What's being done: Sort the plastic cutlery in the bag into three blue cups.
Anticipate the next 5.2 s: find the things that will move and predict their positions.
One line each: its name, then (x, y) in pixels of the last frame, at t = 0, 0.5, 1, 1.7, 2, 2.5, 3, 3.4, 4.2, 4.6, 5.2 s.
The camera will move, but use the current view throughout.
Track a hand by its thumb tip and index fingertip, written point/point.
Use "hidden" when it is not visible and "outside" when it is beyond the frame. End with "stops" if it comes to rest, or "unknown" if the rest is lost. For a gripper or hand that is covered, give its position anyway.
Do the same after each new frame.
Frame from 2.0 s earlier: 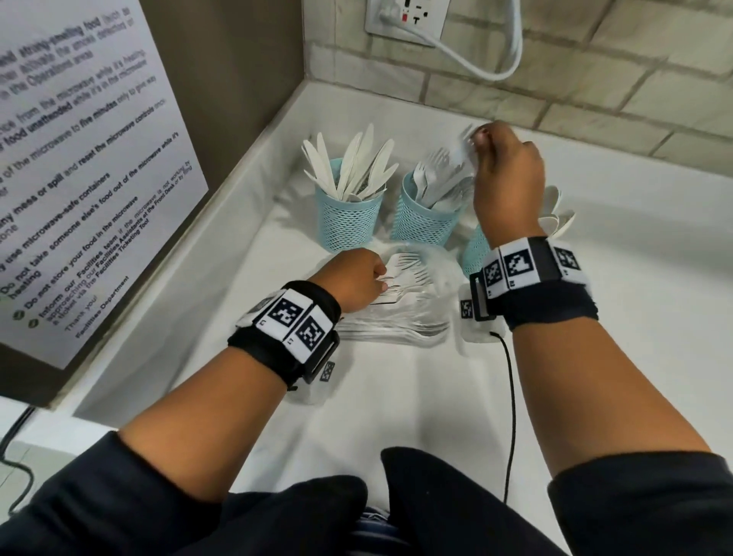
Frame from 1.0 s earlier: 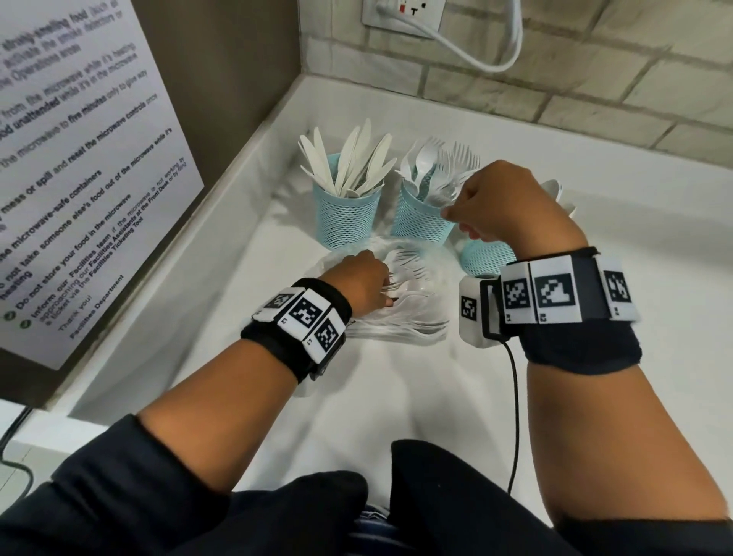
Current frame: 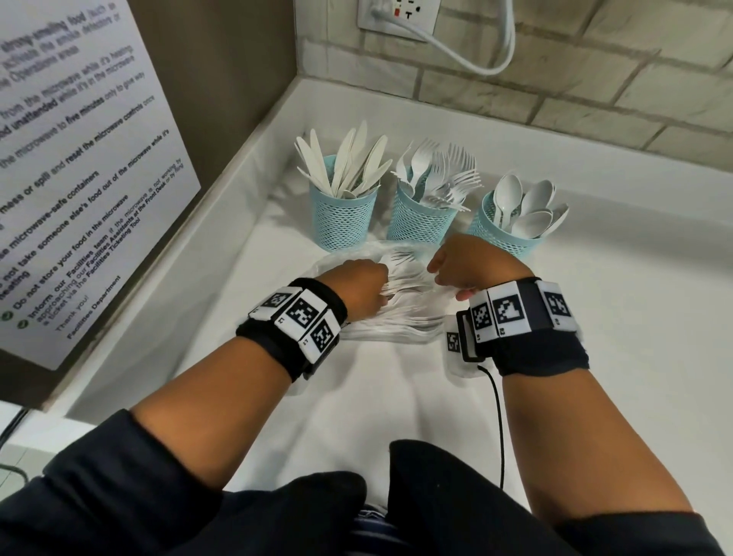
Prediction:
white plastic spoon: hidden (386, 269) (391, 264) (406, 260) (411, 257) (399, 247) (399, 238) (346, 211) (333, 185) (327, 192) (382, 169)
pair of white plastic knives: hidden (400, 280) (407, 280) (419, 277) (424, 274) (428, 266) (430, 243) (452, 98) hidden hidden hidden
white plastic knife: hidden hidden (402, 268) (418, 254) (414, 253) (408, 252) (408, 235) (355, 203) (349, 174) (405, 100) hidden
left hand: (387, 293)/(379, 281) (389, 277)/(383, 283) (399, 273)/(406, 276) (414, 274)/(419, 267) (423, 271)/(428, 264) (414, 259)/(426, 250) (414, 242)/(426, 231) (357, 200)/(371, 194) (346, 176)/(355, 171) (337, 176)/(351, 175) (382, 171)/(407, 188)
right hand: (445, 270)/(435, 269) (449, 267)/(441, 267) (456, 278)/(447, 270) (442, 276)/(458, 275) (449, 261)/(455, 256) (454, 239)/(460, 232) (459, 196)/(461, 195) (513, 57)/(515, 46) (351, 102)/(350, 101) (464, 26)/(459, 18) (383, 106)/(385, 104)

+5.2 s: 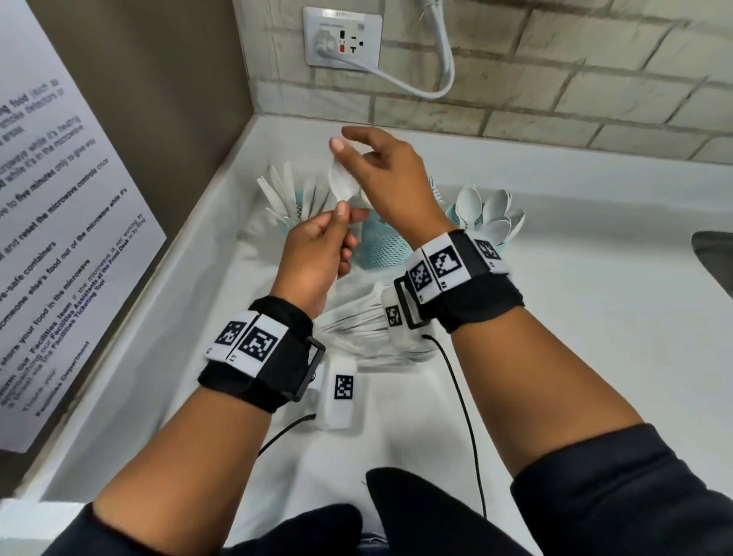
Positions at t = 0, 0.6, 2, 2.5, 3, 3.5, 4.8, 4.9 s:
white plastic spoon: (344, 199) (508, 192) hidden hidden hidden hidden hidden hidden
bunch of white plastic forks: hidden hidden hidden hidden (390, 306) (393, 305) (391, 293) (380, 286)
left hand: (344, 202)/(370, 215) (363, 321)/(372, 300) (391, 317)/(386, 302) (386, 309)/(383, 299) (384, 309)/(389, 284) (396, 320)/(393, 290) (398, 308)/(391, 276) (391, 299)/(383, 270)
right hand: (336, 142)/(339, 138) (559, 132)/(546, 141) (434, 285)/(418, 276) (442, 282)/(430, 274) (444, 281)/(432, 273) (445, 281)/(432, 273) (456, 280)/(432, 276) (455, 280)/(431, 276)

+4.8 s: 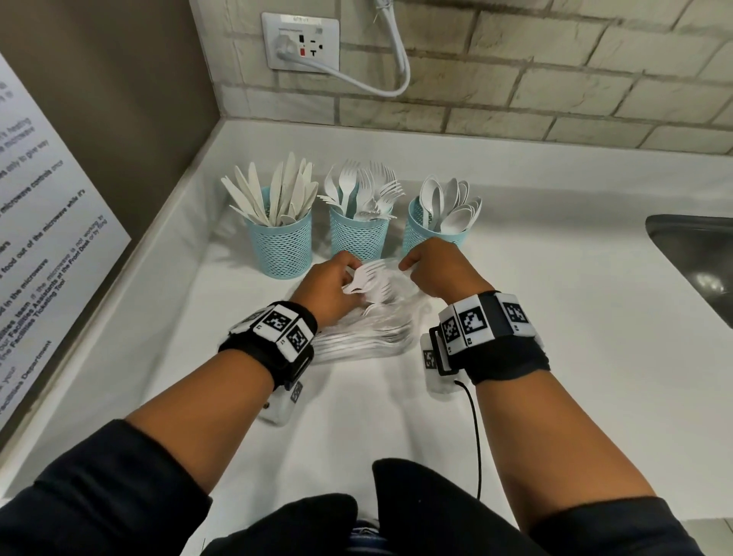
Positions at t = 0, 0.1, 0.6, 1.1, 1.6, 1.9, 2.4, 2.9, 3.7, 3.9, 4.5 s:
bunch of white plastic forks: (360, 284) (349, 278) (344, 249) (343, 254) (342, 256) (339, 254) (340, 261) (350, 262) (352, 255) (348, 255) (349, 248)
white plastic spoon: hidden (366, 283) (357, 242) (356, 247) (350, 245) (348, 243) (353, 235) (480, 149) hidden hidden hidden
left hand: (367, 298)/(360, 268) (360, 289)/(351, 263) (362, 240)/(355, 213) (356, 238)/(363, 229) (355, 248)/(355, 230) (349, 240)/(353, 229) (357, 254)/(360, 236) (365, 256)/(367, 244) (365, 234)/(374, 237) (354, 228)/(368, 233) (360, 233)/(371, 237)
right hand: (421, 268)/(398, 266) (420, 268)/(397, 266) (357, 217)/(364, 216) (370, 222)/(373, 194) (356, 221)/(378, 207) (356, 219)/(379, 202) (375, 194)/(371, 203) (519, 111)/(517, 103) (360, 196)/(373, 188) (374, 188)/(364, 196) (335, 203)/(369, 190)

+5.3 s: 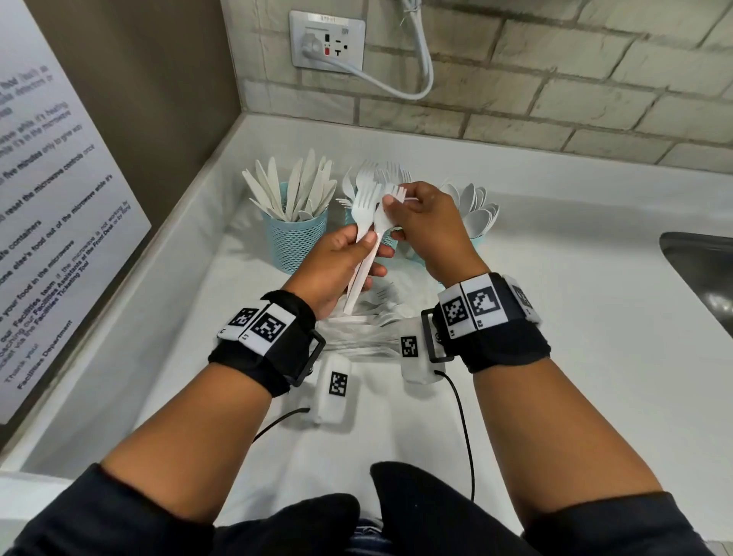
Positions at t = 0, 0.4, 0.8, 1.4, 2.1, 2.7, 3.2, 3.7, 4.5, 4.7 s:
bunch of white plastic forks: (366, 244) (379, 239) (380, 233) (381, 213) (444, 167) (383, 180) (362, 186) hidden hidden hidden
left hand: (376, 232)/(391, 232) (372, 222)/(396, 235) (378, 230)/(388, 237) (353, 228)/(377, 253) (355, 278)/(354, 290) (362, 315)/(355, 292) (357, 317)/(351, 290) (363, 313)/(351, 295) (361, 309)/(353, 295) (361, 305)/(351, 303)
right hand: (384, 196)/(388, 196) (385, 205)/(383, 204) (375, 204)/(378, 194) (360, 200)/(358, 198) (409, 172)/(415, 176) (360, 192)/(378, 197) (354, 182)/(369, 148) (392, 196)/(382, 203) (418, 295)/(397, 282) (419, 294)/(407, 285)

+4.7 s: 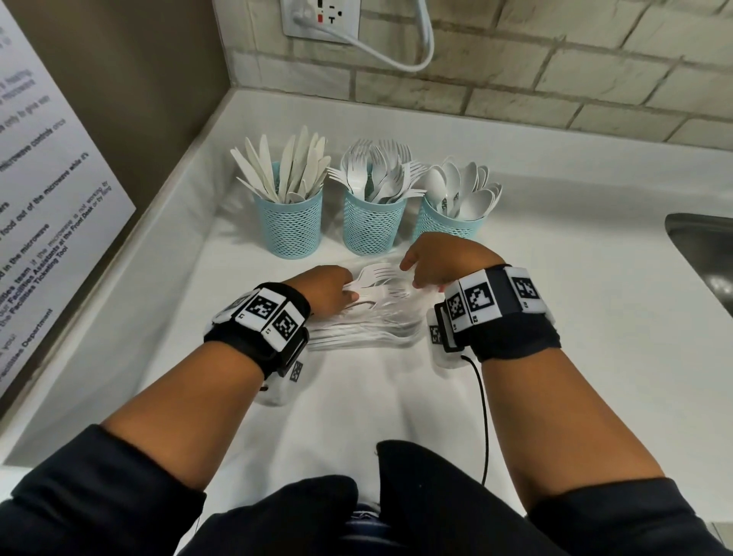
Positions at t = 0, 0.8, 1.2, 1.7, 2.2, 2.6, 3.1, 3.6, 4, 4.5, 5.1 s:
bunch of white plastic forks: (356, 288) (351, 251) (346, 246) (343, 246) (347, 243) (350, 244) (348, 240) (349, 239) (353, 241) (359, 243) (390, 217)
white plastic spoon: hidden (370, 247) (364, 240) (364, 236) (378, 220) (525, 122) (456, 197) hidden hidden hidden hidden
left hand: (358, 290)/(348, 288) (365, 258)/(372, 239) (364, 247)/(376, 241) (362, 247)/(374, 245) (361, 249)/(369, 246) (365, 243)/(376, 239) (363, 244)/(368, 237) (365, 230)/(379, 229) (365, 228)/(390, 231) (363, 218)/(392, 231) (374, 231)/(392, 245)
right hand: (418, 278)/(406, 269) (373, 233)/(388, 231) (380, 228)/(393, 207) (387, 214)/(400, 204) (421, 171)/(425, 192) (585, 59)/(568, 70) (465, 168)/(476, 149) (380, 195)/(381, 164) (374, 198)/(383, 191) (369, 193)/(375, 204) (402, 172)/(407, 173)

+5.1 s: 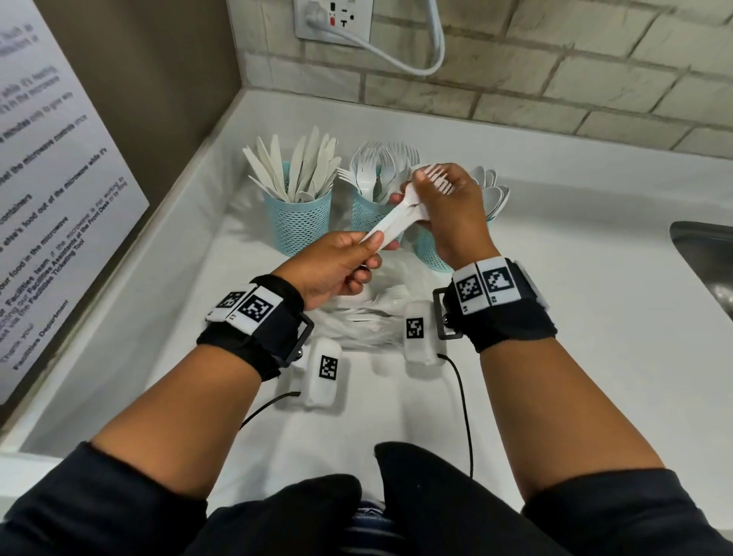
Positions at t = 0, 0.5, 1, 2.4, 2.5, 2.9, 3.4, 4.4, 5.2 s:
bunch of white plastic forks: (399, 218) (447, 151) (382, 182) hidden hidden hidden hidden hidden hidden
bunch of white plastic spoons: hidden hidden hidden (379, 302) (379, 302) (376, 287) (367, 277) (358, 235) (301, 226)
white plastic knife: hidden hidden hidden hidden hidden (387, 307) (386, 296) (386, 244) (384, 146)
left hand: (383, 231)/(400, 246) (366, 250)/(366, 262) (323, 276)/(336, 276) (384, 315)/(354, 303) (384, 316)/(354, 304) (375, 308)/(352, 296) (371, 299)/(367, 283) (381, 240)/(392, 234) (324, 219)/(334, 215)
right hand: (412, 174)/(417, 175) (479, 99)/(488, 106) (381, 168)/(387, 172) unknown

